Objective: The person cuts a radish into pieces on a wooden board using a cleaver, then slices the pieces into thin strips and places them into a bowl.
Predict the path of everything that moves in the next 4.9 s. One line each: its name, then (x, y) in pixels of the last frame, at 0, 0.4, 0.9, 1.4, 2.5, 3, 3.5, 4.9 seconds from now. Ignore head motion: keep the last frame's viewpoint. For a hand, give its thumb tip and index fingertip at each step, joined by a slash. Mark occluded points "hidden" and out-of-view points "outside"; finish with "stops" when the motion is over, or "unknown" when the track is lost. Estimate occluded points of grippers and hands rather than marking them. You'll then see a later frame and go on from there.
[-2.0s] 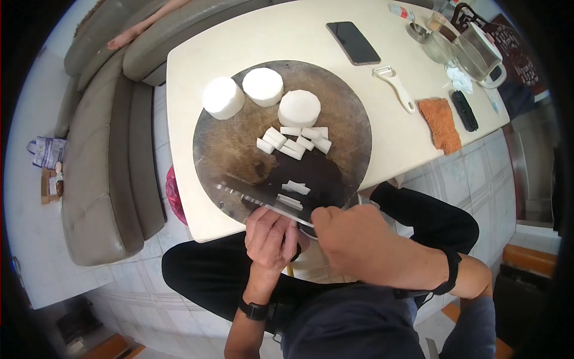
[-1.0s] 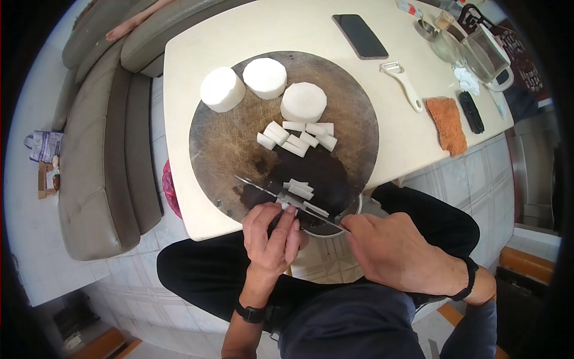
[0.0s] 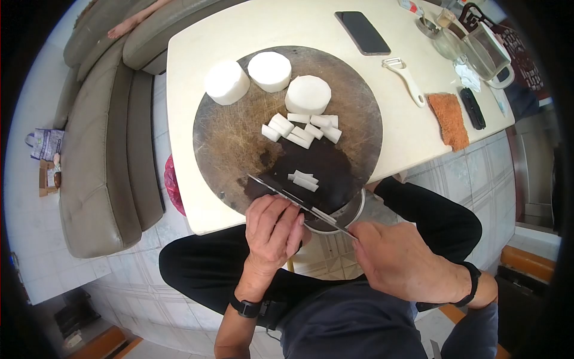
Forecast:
steel cleaver: (303, 206) (290, 199) (289, 206) (278, 196) (285, 201) (276, 198) (307, 148) (320, 121)
small white radish block: hidden hidden hidden hidden hidden hidden (289, 204) (261, 173)
left hand: (299, 215)/(296, 206) (298, 215)/(294, 206) (297, 216)/(294, 207) (296, 217)/(292, 208) (297, 217)/(293, 208) (296, 216)/(293, 208) (294, 214)/(287, 212) (264, 175)/(265, 160)
right hand: (361, 255)/(365, 243) (345, 250)/(346, 237) (350, 258)/(353, 245) (336, 245)/(337, 234) (337, 247)/(349, 240) (329, 243)/(335, 234) (347, 191)/(357, 201) (366, 171)/(374, 185)

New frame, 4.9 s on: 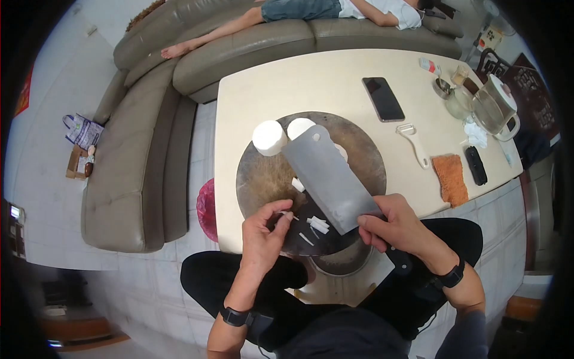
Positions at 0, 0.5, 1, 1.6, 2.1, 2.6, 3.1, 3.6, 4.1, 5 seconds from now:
steel cleaver: (334, 182) (332, 183) (342, 188) (340, 197) (346, 227) (342, 228) (341, 213) (349, 220) (344, 240) (333, 228)
left hand: (288, 215)/(291, 205) (274, 208)/(276, 195) (318, 241)/(319, 230) (316, 236)/(325, 226) (313, 246)/(323, 233) (313, 245)/(321, 230) (305, 239)/(321, 224) (317, 244)/(325, 222) (315, 249)/(324, 229) (315, 250)/(324, 229)
right hand: (361, 221)/(367, 231) (363, 226)/(369, 237) (370, 233)/(379, 234) (375, 240)/(380, 237) (383, 259)/(388, 256) (388, 261)/(389, 253) (383, 244)/(382, 238) (388, 259)/(388, 251) (385, 285)/(387, 270) (370, 279)/(377, 267)

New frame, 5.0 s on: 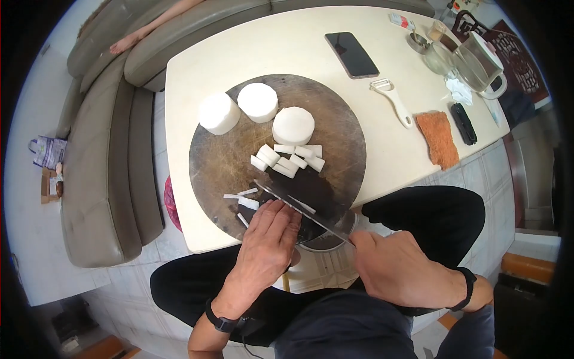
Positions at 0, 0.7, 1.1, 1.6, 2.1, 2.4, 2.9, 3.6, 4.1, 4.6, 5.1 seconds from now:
steel cleaver: (307, 211) (307, 207) (291, 209) (309, 210) (316, 214) (323, 202) (332, 225) (320, 226) (325, 231) (315, 223) (330, 232)
thin white radish slice: hidden hidden hidden (278, 220) (278, 217) (297, 216) (306, 214) stops
left hand: (290, 238)/(297, 213) (289, 239)/(296, 211) (290, 236)/(296, 216) (275, 233)/(270, 215) (267, 225)/(272, 218) (287, 230)/(293, 217) (296, 245)/(307, 222) (297, 247)/(306, 228) (292, 252)/(305, 226) stops
right hand: (360, 267)/(366, 254) (353, 259)/(362, 251) (342, 258)/(348, 248) (357, 260)/(369, 255) (362, 259)/(373, 255) (367, 250)/(378, 248) (380, 269)/(389, 261) (374, 276)/(377, 262) (382, 281)/(387, 269) (369, 271)/(373, 259) (386, 279)/(391, 267)

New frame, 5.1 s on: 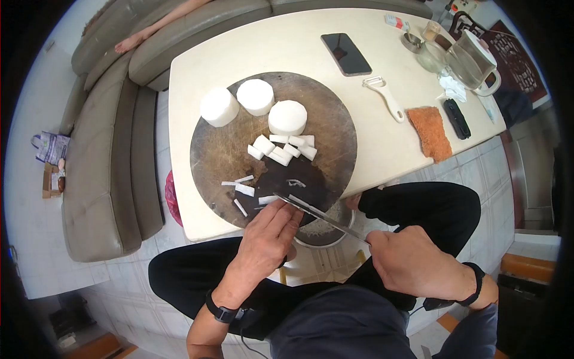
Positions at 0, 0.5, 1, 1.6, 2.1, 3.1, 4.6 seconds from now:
steel cleaver: (322, 216) (311, 196) (317, 205) (317, 211) (308, 217) (292, 211) (305, 221)
thin white radish slice: (268, 199) (268, 199) (275, 199) (290, 202) (289, 203) (289, 201) hidden
left hand: (287, 237)/(297, 210) (284, 227)/(296, 209) (267, 208)/(273, 197) (283, 224)/(290, 208) (283, 227)/(288, 212) (281, 229)/(287, 214) (257, 230)/(257, 220)
right hand: (378, 263)/(383, 251) (356, 244)/(364, 239) (361, 249)/(372, 247) (363, 256)/(372, 251) (360, 265)/(363, 254) (343, 260)/(347, 250) (353, 265)/(364, 262)

